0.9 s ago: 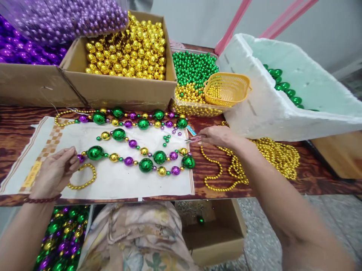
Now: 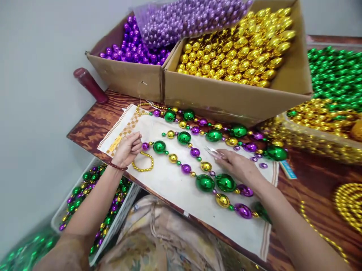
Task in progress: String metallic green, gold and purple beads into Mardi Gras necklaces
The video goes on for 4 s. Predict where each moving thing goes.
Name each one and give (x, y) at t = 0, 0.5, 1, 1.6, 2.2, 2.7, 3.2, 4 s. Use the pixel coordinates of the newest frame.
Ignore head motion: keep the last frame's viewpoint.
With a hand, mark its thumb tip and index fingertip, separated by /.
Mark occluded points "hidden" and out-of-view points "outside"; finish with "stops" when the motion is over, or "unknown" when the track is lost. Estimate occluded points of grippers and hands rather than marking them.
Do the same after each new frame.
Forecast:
green, gold and purple bead necklace: (204, 173) (195, 171) (194, 169) (202, 170) (185, 165) (186, 166) (183, 167) (195, 175)
small pink thread snips: (215, 154) (163, 137) (162, 129) (218, 152) stops
left hand: (143, 133)/(140, 139) (140, 132)/(138, 138) (134, 134)/(133, 140) (160, 140)/(157, 147) (156, 141)/(156, 145) (146, 141)/(147, 145) (149, 137)/(152, 138) (164, 147)/(163, 151)
right hand: (220, 159)/(219, 154) (167, 141)/(165, 138) (167, 133)/(166, 134) (218, 152)/(218, 147) (156, 125)/(157, 131) (161, 126)/(161, 126) (160, 120)/(164, 124) (155, 124)/(155, 127)

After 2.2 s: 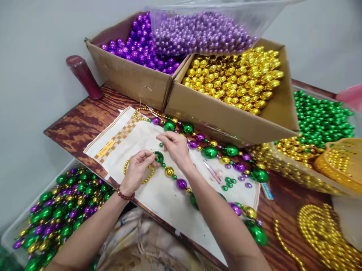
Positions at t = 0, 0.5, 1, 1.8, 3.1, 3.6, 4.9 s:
green, gold and purple bead necklace: (187, 184) (183, 182) (188, 191) (194, 195) (193, 194) (202, 194) (200, 200)
left hand: (158, 155)/(156, 158) (147, 154)/(146, 157) (153, 152)/(154, 152) (165, 162)/(162, 165) (160, 159)/(158, 163) (162, 163)/(158, 164) (152, 144)/(150, 148)
right hand: (157, 136)/(157, 142) (159, 134)/(158, 134) (170, 137)/(172, 140) (159, 136)/(158, 139) (158, 164)/(155, 164) (161, 168)/(158, 170) (179, 165)/(178, 172)

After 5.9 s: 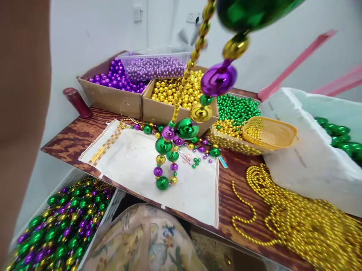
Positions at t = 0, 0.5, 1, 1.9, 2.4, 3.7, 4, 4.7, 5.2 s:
green, gold and purple bead necklace: hidden hidden (177, 135) (160, 154) (170, 169) (169, 169) (186, 164) (192, 185) (173, 184)

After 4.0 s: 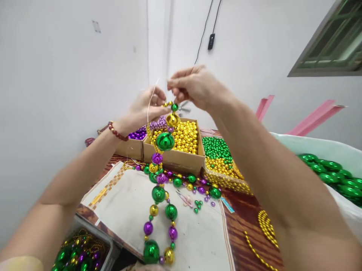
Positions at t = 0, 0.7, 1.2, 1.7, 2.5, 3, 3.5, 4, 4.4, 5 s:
green, gold and purple bead necklace: (161, 184) (165, 200) (163, 217) (158, 212) (160, 212) (163, 215) (166, 215) (165, 216) (165, 213) (165, 213)
left hand: (174, 111)/(166, 102) (191, 126)/(181, 122) (177, 166)/(173, 166) (167, 173)/(163, 174) (172, 177)/(169, 178) (174, 186)/(168, 187) (174, 185)/(171, 186) (173, 192)/(170, 194) stops
right hand: (161, 83)/(169, 88) (171, 108)/(179, 114) (170, 152)/(173, 158) (162, 161)/(164, 165) (167, 194)/(165, 197) (167, 198)/(161, 195) (172, 202)/(171, 207) (176, 187)/(175, 191) (175, 189)/(172, 189) (179, 191)/(176, 190)

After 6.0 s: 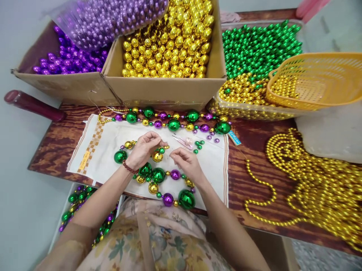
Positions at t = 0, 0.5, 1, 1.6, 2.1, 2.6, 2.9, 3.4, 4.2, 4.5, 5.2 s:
left hand: (163, 138)/(159, 140) (172, 137)/(166, 137) (174, 139)/(167, 140) (171, 140)/(166, 138) (165, 139)/(164, 140) (162, 137)/(165, 137) (159, 136)/(161, 136) (162, 140)/(165, 139) (162, 134)/(158, 135) (167, 134)/(161, 135) (181, 146)/(175, 139)
right hand: (173, 154)/(173, 157) (182, 145)/(179, 149) (172, 124)/(167, 121) (173, 143)/(168, 144) (167, 137)/(163, 137) (164, 134)/(163, 136) (181, 133)/(178, 134) (178, 138)/(173, 135) (181, 143)/(181, 148) (191, 137)/(190, 143) (184, 147)/(183, 153)

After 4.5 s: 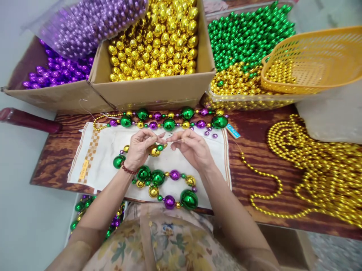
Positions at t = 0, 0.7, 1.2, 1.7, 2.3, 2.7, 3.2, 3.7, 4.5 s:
left hand: (158, 137)/(154, 139) (175, 147)/(169, 141) (173, 148)/(166, 147) (167, 145)/(160, 143) (164, 140)/(156, 141) (160, 137)/(154, 139) (161, 132)/(154, 133) (173, 151)/(166, 151) (174, 147)/(165, 145)
right hand: (183, 137)/(184, 143) (179, 148)/(179, 154) (168, 129)/(167, 130) (170, 146)/(167, 150) (162, 140)/(159, 140) (174, 138)/(173, 139) (188, 134)/(189, 136) (185, 138)/(186, 138) (179, 142)/(180, 138)

